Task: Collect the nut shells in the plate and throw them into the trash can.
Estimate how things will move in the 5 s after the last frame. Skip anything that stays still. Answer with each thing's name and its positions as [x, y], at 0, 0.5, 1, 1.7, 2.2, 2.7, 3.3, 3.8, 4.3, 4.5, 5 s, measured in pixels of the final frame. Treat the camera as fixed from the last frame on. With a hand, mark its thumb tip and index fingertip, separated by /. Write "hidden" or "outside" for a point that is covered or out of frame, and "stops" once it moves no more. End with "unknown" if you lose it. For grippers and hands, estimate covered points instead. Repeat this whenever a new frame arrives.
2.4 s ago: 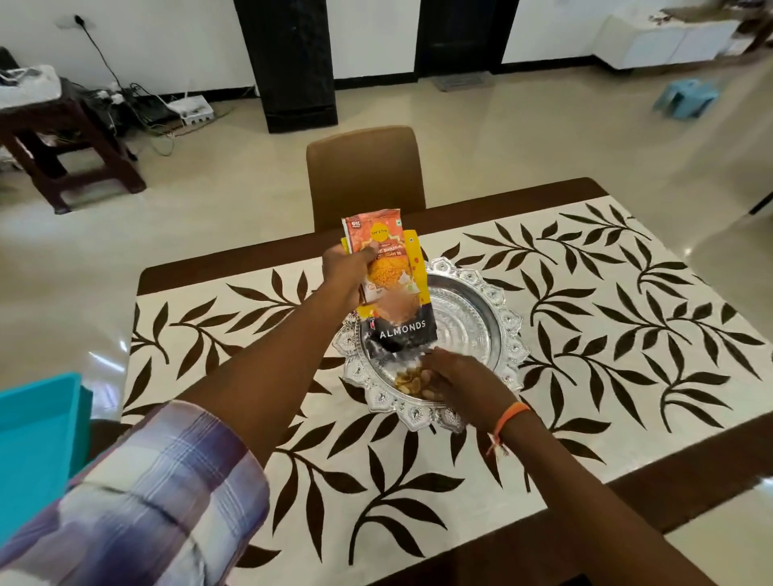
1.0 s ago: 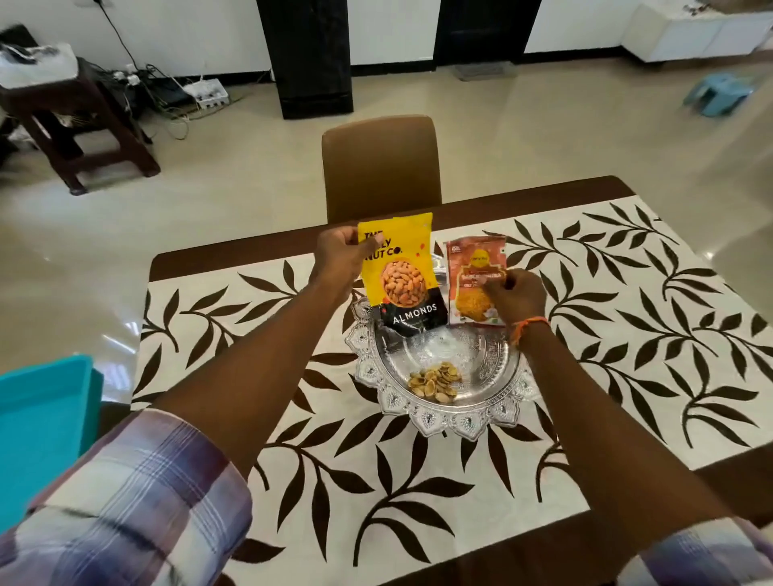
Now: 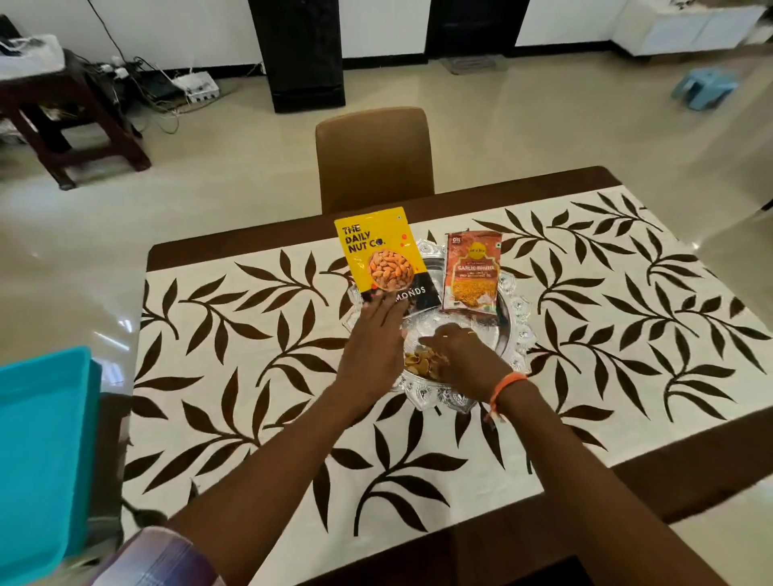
pile of nut shells: [420, 361] [427, 369] [420, 353] [370, 346] [369, 347] [362, 349] [373, 354] [374, 352] [381, 350] [398, 350] [390, 346]
left hand: [404, 327]/[405, 295] [392, 320]/[406, 316] [409, 324]/[443, 320] [360, 317]/[385, 316] [360, 318]/[385, 317] [355, 318]/[380, 320] [366, 326]/[393, 327] [365, 326]/[393, 324] [367, 324]/[400, 322] [383, 324]/[413, 323] [379, 318]/[402, 317]
right hand: [439, 367]/[419, 339] [442, 356]/[432, 352] [417, 335]/[405, 328] [422, 345]/[421, 340] [437, 354]/[424, 344] [436, 347]/[425, 343] [436, 361]/[422, 350] [417, 370]/[401, 360] [430, 347]/[428, 337] [412, 343]/[406, 327] [454, 322]/[446, 310]

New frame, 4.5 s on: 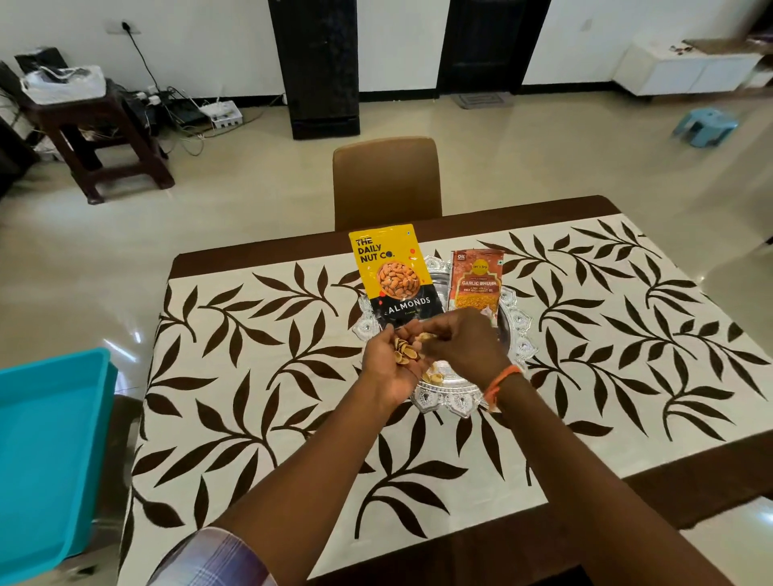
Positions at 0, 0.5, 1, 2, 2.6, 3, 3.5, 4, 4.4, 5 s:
pile of nut shells: [405, 350] [397, 346] [370, 345] [377, 350] [399, 353] [394, 344] [380, 356] [381, 357] [383, 356] [387, 357]
left hand: [390, 330]/[419, 329] [387, 324]/[409, 322] [362, 323]/[382, 323] [365, 329]/[386, 329] [389, 330]/[409, 330] [386, 320]/[402, 322] [372, 333]/[390, 334] [370, 335]/[387, 336] [372, 335]/[390, 336] [377, 334]/[396, 336]
right hand: [418, 346]/[413, 331] [457, 327]/[449, 316] [432, 368]/[427, 370] [433, 363]/[432, 362] [409, 338]/[407, 331] [431, 314]/[422, 307] [436, 368]/[412, 355] [427, 372]/[425, 373] [436, 373]/[432, 377] [438, 368]/[439, 360]

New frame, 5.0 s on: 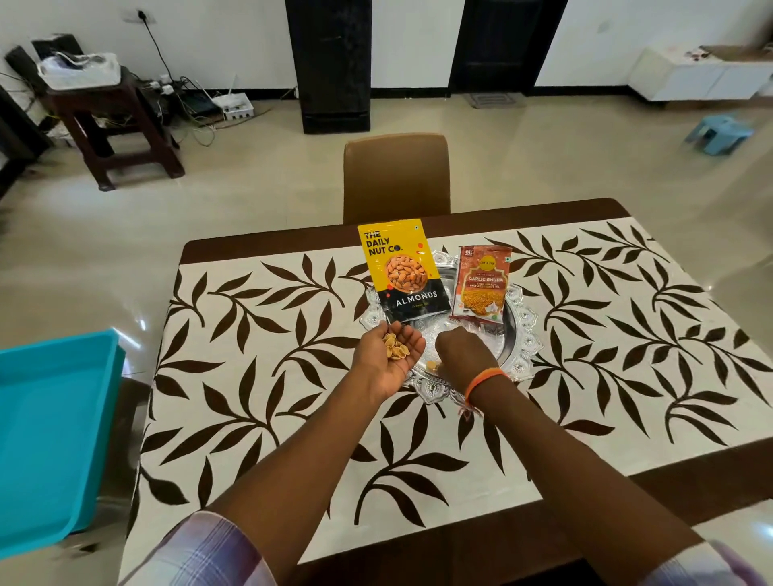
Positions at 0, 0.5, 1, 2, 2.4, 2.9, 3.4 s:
pile of nut shells: [395, 347] [409, 348] [380, 342] [321, 379] [244, 483] [172, 579] outside
left hand: [386, 325]/[404, 327] [399, 326]/[424, 326] [373, 323]/[385, 325] [312, 353]/[322, 359] [144, 524]/[179, 521] outside outside
right hand: [445, 360]/[445, 352] [424, 330]/[419, 326] [441, 363]/[431, 350] [351, 360]/[339, 360] [169, 511]/[141, 528] outside outside

